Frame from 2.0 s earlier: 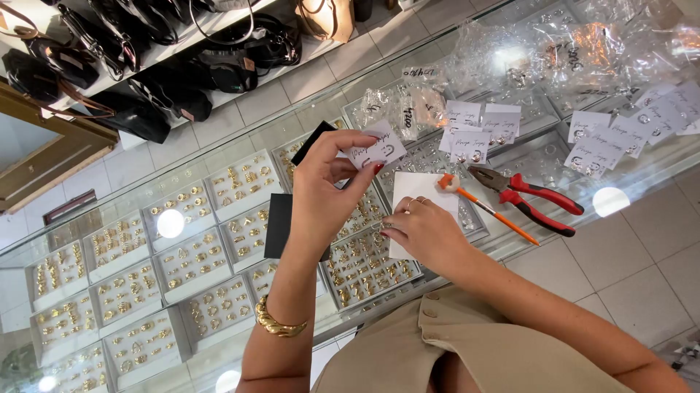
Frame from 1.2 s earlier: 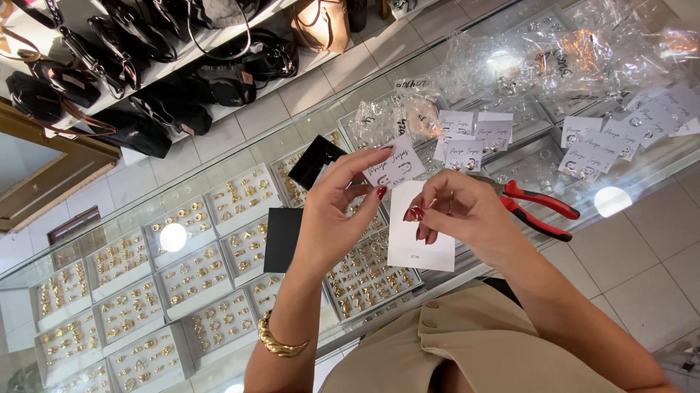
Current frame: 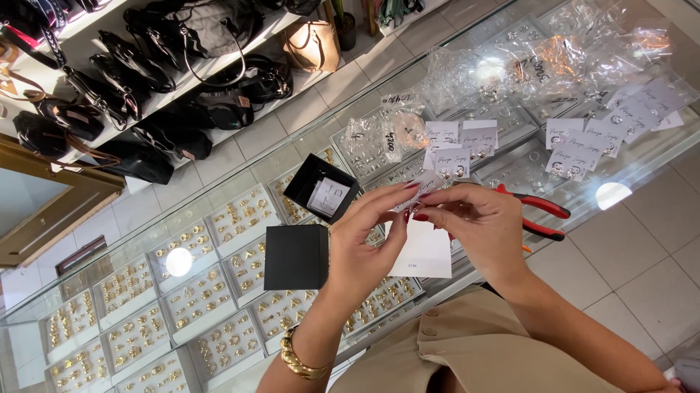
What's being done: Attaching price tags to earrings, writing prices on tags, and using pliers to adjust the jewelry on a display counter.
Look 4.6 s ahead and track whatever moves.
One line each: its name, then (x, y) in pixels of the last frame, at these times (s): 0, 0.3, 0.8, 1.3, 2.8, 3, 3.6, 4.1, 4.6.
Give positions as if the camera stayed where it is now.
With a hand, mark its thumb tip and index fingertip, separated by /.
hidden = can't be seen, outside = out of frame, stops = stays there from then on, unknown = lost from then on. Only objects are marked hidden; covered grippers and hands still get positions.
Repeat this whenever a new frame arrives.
white earring card: (419, 190) (417, 194) (410, 184) (413, 189) (355, 172) (361, 189) (385, 212) (388, 214) (397, 224)
small silver hoop earring: hidden hidden hidden hidden (365, 227) (409, 199) (418, 208) (417, 209) (419, 216)
left hand: (402, 214)/(415, 188) (406, 214)/(413, 193) (403, 211)/(400, 179) (403, 216)/(405, 183) (345, 191)/(337, 164) (365, 203)/(343, 174) (398, 219)/(361, 186) (401, 220)/(359, 170) (404, 227)/(363, 172)
right hand: (419, 211)/(426, 200) (415, 211)/(422, 203) (415, 208)/(416, 200) (418, 209)/(420, 204) (378, 232)/(368, 224) (413, 208)/(413, 193) (421, 214)/(439, 216) (417, 219)/(440, 223) (428, 221)/(449, 232)

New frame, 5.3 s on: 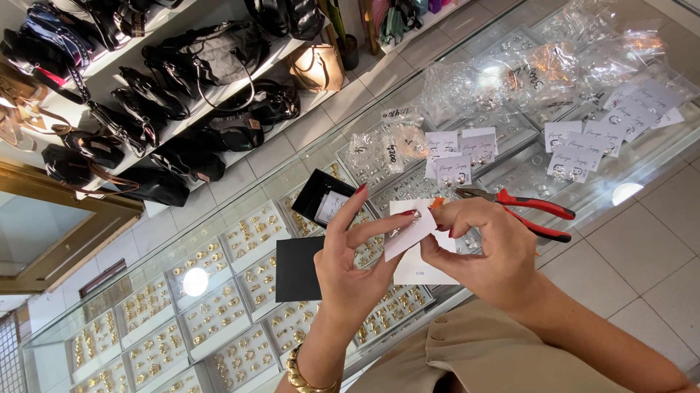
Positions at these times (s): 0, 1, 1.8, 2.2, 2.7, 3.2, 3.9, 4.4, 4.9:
white earring card: (409, 229) (390, 218) (400, 214) (398, 206) (396, 212) (394, 212) (623, 130) (654, 124) (599, 140)
small silver hoop earring: (416, 215) (403, 222) (396, 229) (393, 227) (393, 230) (387, 227) hidden hidden hidden
left hand: (406, 235)/(364, 190) (377, 225)/(378, 217) (384, 226)/(370, 208) (386, 235)/(395, 209) (394, 236)/(389, 222) (386, 229)/(384, 219) (388, 243)/(391, 211) (355, 240)/(372, 231) (327, 212)/(315, 203)
right hand: (422, 224)/(453, 237) (424, 231)/(425, 187) (416, 231)/(414, 223) (422, 224)/(416, 213) (414, 230)/(407, 218) (418, 245)/(415, 208) (630, 141)/(633, 130) (671, 132)/(678, 114) (609, 136)/(613, 137)

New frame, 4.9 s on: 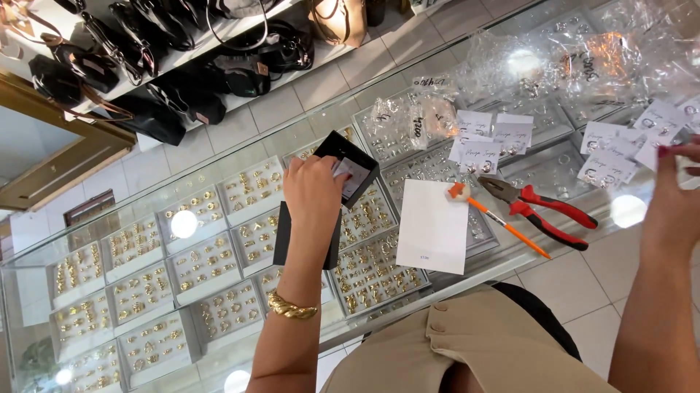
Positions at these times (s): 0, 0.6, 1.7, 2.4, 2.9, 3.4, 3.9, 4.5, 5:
white earring card: (350, 177) (351, 179) (350, 169) (349, 159) (356, 219) (415, 238) (416, 240) stops
left hand: (343, 179)/(333, 167) (347, 179)/(337, 172) (333, 166)/(333, 154) (318, 155)/(319, 149) (380, 201)/(363, 200) (403, 251)/(409, 232) (403, 246)/(405, 234) (408, 252)/(408, 235) (402, 241)/(402, 241)
right hand: (667, 148)/(671, 151) (424, 255)/(417, 241) (423, 252)/(416, 246) (376, 163)/(375, 144) (401, 205)/(396, 193) (427, 250)/(425, 243) (429, 249)/(425, 243) stops

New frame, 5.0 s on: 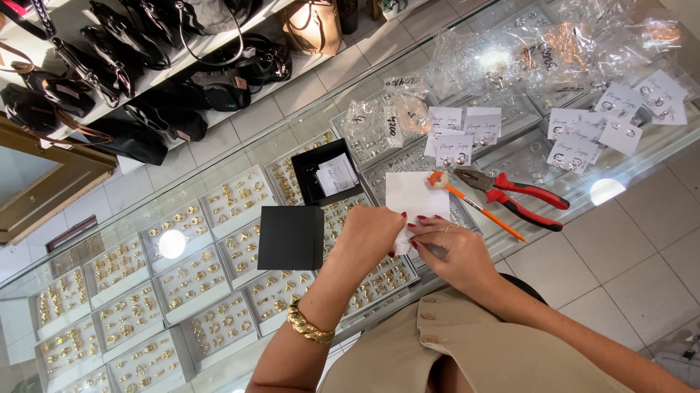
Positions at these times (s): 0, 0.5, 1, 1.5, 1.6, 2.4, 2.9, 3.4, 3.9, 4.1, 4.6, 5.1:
white earring card: (402, 240) (405, 238) (408, 199) (414, 203) (415, 207) (415, 219) (399, 204) (330, 159) (348, 161) (349, 155) (382, 153) (402, 155)
small silver hoop earring: hidden hidden hidden hidden hidden hidden hidden hidden (372, 224) (374, 214) (395, 184) (402, 171)
left hand: (385, 238)/(385, 239) (391, 252)/(390, 232) (407, 191)/(395, 160) (402, 199)/(411, 207) (397, 207)/(407, 211) (402, 216)/(411, 215) (382, 204)/(389, 211) (318, 164)/(331, 169) (334, 166)/(341, 166) (333, 165)/(342, 162) (365, 171)/(372, 160) (383, 177)/(393, 176)
right hand: (413, 245)/(412, 240) (421, 233)/(420, 231) (431, 212)/(419, 193) (431, 232)/(432, 238) (433, 233)/(431, 239) (428, 240)/(430, 242) (417, 226)/(410, 229) (377, 242)/(365, 235) (391, 234)/(380, 230) (379, 226)/(380, 210) (402, 185)/(403, 178) (409, 168)/(401, 160)

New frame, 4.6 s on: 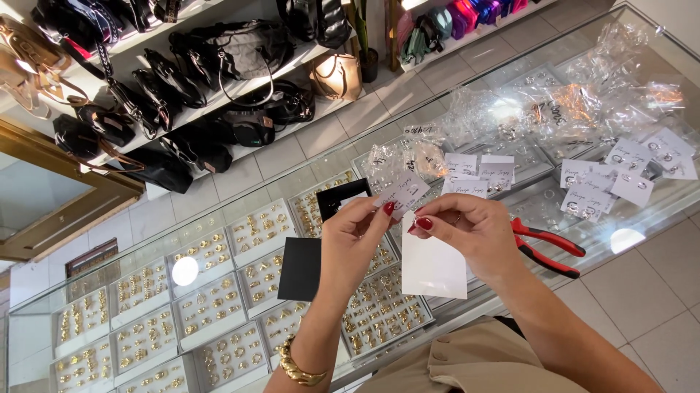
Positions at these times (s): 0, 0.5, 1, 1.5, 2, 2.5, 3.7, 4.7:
white earring card: (404, 194) (422, 197) (409, 206) (420, 203) (416, 195) (420, 203) (422, 206) (376, 182)
left hand: (387, 209)/(394, 200) (404, 215)/(414, 216) (410, 217)/(417, 217) (412, 219)/(419, 222) (407, 218)/(411, 209) (407, 228)/(379, 218) (414, 235)/(373, 203) (367, 193)/(362, 187)
right hand: (421, 224)/(422, 217) (428, 209)/(420, 201) (424, 215)/(419, 207) (427, 216)/(421, 209) (425, 221)/(424, 210) (428, 222)/(433, 209) (427, 227)/(427, 220) (392, 282)/(394, 268)

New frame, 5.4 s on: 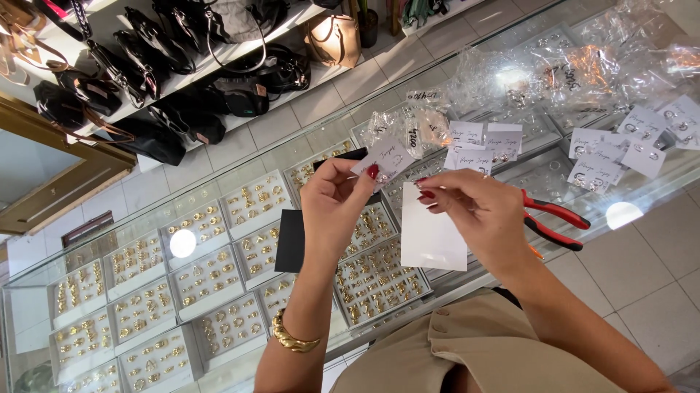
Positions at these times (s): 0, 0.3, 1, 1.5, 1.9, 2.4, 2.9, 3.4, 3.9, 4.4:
white earring card: (384, 162) (409, 185) (419, 203) (401, 199) (397, 217) (402, 222) (402, 221) (414, 188) (420, 189) (419, 184)
small silver hoop earring: (419, 188) (422, 196) (428, 204) (428, 206) (429, 213) (430, 218) (431, 224) (438, 193) stops
left hand: (375, 172)/(370, 170) (402, 194)/(393, 196) (421, 220)/(403, 177) (422, 213)/(389, 183) (423, 222)/(366, 184) (428, 226)/(366, 177) (432, 232)/(371, 175) (418, 201)/(404, 182) (417, 189)/(412, 175) (414, 192)/(397, 157)
right hand: (427, 194)/(421, 187) (439, 194)/(429, 195) (443, 198)/(436, 204) (432, 208)/(436, 210) (440, 218)/(453, 224) (439, 226)/(458, 243) (436, 230)/(465, 251) (444, 201)/(463, 213) (437, 199)/(447, 173) (442, 189)/(451, 169)

